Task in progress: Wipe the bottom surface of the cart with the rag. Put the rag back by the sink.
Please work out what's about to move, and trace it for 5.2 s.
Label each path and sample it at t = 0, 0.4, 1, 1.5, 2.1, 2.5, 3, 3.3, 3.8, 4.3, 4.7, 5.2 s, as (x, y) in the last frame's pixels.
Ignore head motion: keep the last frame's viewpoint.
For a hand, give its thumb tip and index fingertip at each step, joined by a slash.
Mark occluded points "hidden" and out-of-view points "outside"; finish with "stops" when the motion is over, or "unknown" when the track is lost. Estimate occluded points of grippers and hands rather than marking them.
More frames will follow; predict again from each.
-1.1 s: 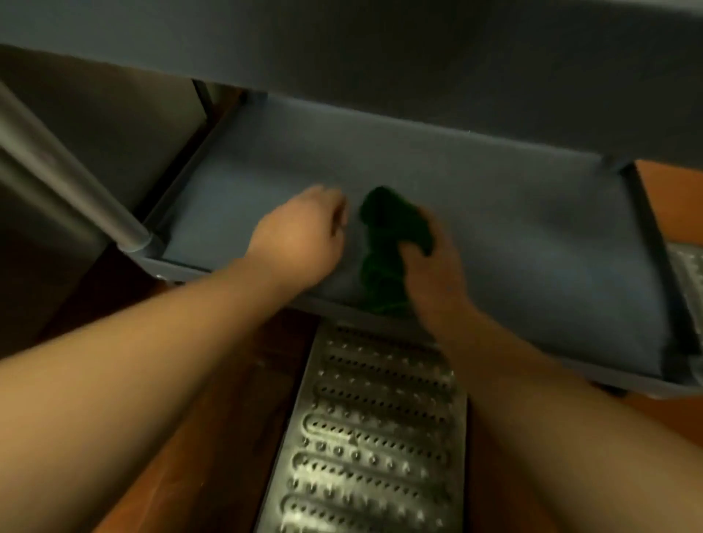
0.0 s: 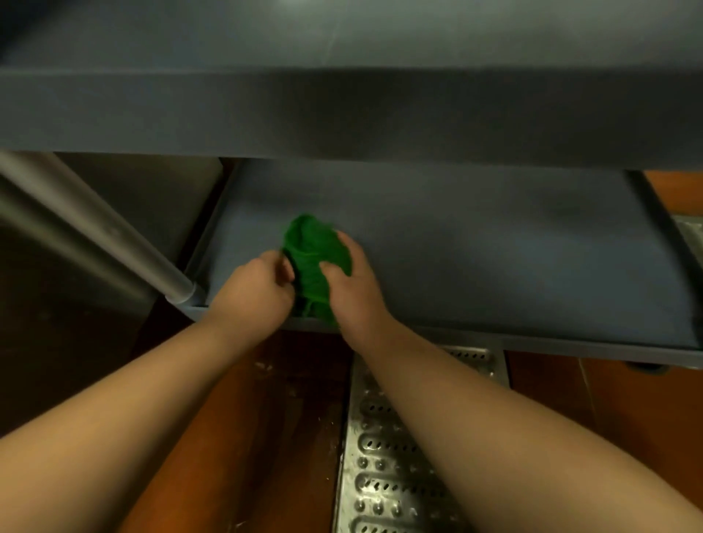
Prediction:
green rag: (315, 264) (511, 342) hidden hidden hidden hidden hidden hidden hidden hidden hidden hidden
left hand: (285, 286)/(291, 280) (420, 334)/(411, 312) unknown
right hand: (324, 268)/(327, 237) (527, 323)/(525, 283) unknown

